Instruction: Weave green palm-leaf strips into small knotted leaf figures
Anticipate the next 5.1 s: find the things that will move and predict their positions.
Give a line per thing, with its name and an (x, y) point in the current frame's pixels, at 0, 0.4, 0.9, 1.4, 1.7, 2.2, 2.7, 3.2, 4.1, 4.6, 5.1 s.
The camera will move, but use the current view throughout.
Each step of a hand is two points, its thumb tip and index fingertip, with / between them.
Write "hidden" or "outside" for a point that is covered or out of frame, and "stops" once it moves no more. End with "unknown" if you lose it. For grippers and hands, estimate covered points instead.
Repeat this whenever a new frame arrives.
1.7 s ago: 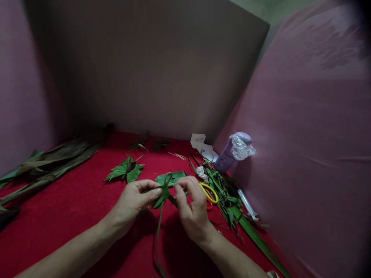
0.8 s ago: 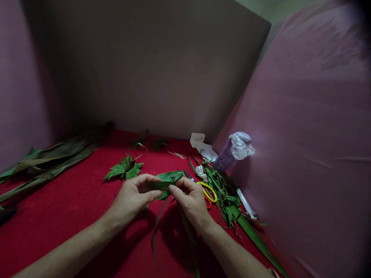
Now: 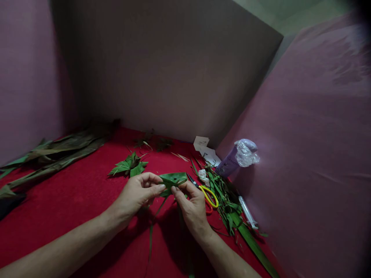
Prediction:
partly woven green palm-leaf figure with long trailing strips: (169, 188) (167, 190) (168, 191) (165, 191) (164, 193) (164, 188) (159, 187) (163, 197) stops
left hand: (167, 186)/(162, 185) (166, 184)/(161, 193) (167, 182)/(161, 195) (162, 184)/(166, 183) (165, 192)/(166, 190) (161, 182)/(160, 185) (154, 176)/(153, 175) (166, 194)/(167, 193) (163, 195)/(165, 197) (164, 193)/(165, 195) (165, 193)/(165, 194)
right hand: (174, 187)/(172, 190) (174, 189)/(175, 197) (174, 189)/(173, 195) (170, 194)/(171, 201) (168, 196)/(170, 193) (168, 195)/(174, 181) (182, 184)/(181, 172) (172, 193)/(172, 194) (171, 194)/(171, 197) (171, 193)/(171, 197) (173, 191)/(171, 194)

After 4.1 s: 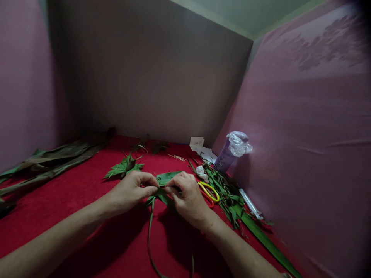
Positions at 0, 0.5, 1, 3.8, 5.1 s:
partly woven green palm-leaf figure with long trailing strips: (158, 193) (158, 192) (160, 192) (154, 191) (155, 184)
left hand: (159, 189)/(161, 192) (160, 187)/(161, 190) (160, 188)/(162, 189) (153, 176)/(153, 179) (150, 174)/(150, 175)
right hand: (167, 188)/(168, 191) (167, 188)/(168, 192) (169, 186)/(167, 188) (210, 187)/(200, 193) (162, 193)/(157, 190)

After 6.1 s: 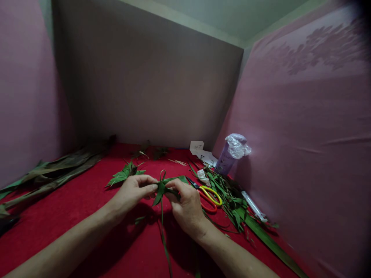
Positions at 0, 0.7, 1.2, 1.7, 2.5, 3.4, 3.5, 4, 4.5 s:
right hand: (169, 193)/(164, 189) (167, 194)/(164, 190) (173, 181)/(182, 174) (168, 186)/(168, 185) (165, 194)/(159, 191) (168, 202)/(159, 191) (172, 200)/(161, 193) (177, 178)/(169, 186) (167, 188)/(166, 192)

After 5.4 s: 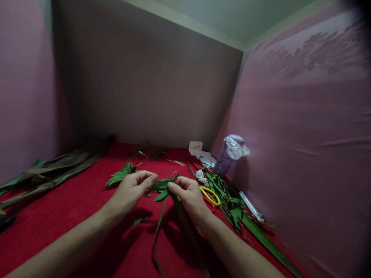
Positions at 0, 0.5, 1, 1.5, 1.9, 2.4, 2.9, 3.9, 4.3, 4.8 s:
partly woven green palm-leaf figure with long trailing strips: (164, 188) (164, 187) (163, 189) (165, 186) (167, 185) (168, 185) (167, 187) (162, 197) stops
left hand: (160, 177)/(160, 183) (160, 181)/(158, 188) (162, 183)/(159, 192) (160, 185)/(163, 185) (161, 184)/(163, 186) (161, 184)/(162, 189) (161, 186)/(160, 183) (164, 192)/(163, 193) (163, 193)/(162, 191) (163, 190)/(160, 190)
right hand: (168, 184)/(171, 191) (170, 183)/(171, 191) (167, 185)/(169, 193) (170, 183)/(171, 190) (172, 183)/(168, 185) (172, 183)/(166, 183) (171, 184)/(169, 188) (163, 193)/(168, 202) (163, 191)/(167, 200) (163, 193)/(166, 198)

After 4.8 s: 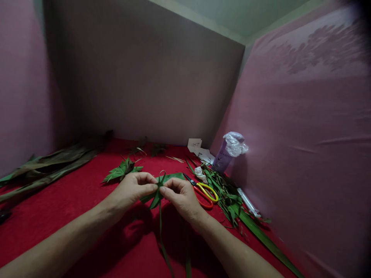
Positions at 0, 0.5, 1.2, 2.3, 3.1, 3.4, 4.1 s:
partly woven green palm-leaf figure with long trailing strips: (159, 191) (153, 197) (152, 192) (152, 191) (158, 196) (159, 194) (154, 188)
left hand: (161, 186)/(158, 186) (158, 190)/(149, 198) (157, 185)/(150, 191) (155, 186)/(147, 191) (161, 191)/(155, 195) (161, 187)/(155, 195) (155, 180)/(150, 187)
right hand: (161, 189)/(164, 194) (155, 195)/(155, 202) (154, 196)/(154, 203) (164, 185)/(156, 198) (161, 191)/(162, 201) (164, 185)/(164, 200) (163, 190)/(159, 190)

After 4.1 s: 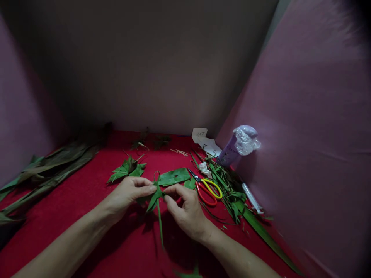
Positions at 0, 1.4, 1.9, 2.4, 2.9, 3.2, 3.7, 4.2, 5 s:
left hand: (158, 187)/(154, 193) (157, 190)/(152, 193) (156, 182)/(151, 189) (159, 186)/(157, 191) (160, 191)/(159, 197) (160, 192)/(157, 198) (160, 195)/(160, 199) (160, 196)/(158, 200) (159, 199)/(153, 199)
right hand: (168, 196)/(163, 195) (168, 197)/(164, 197) (166, 199)/(166, 194) (162, 198)/(165, 199) (165, 196)/(163, 194) (165, 196)/(162, 194) (165, 196)/(162, 193) (164, 196)/(162, 194) (171, 190)/(167, 187)

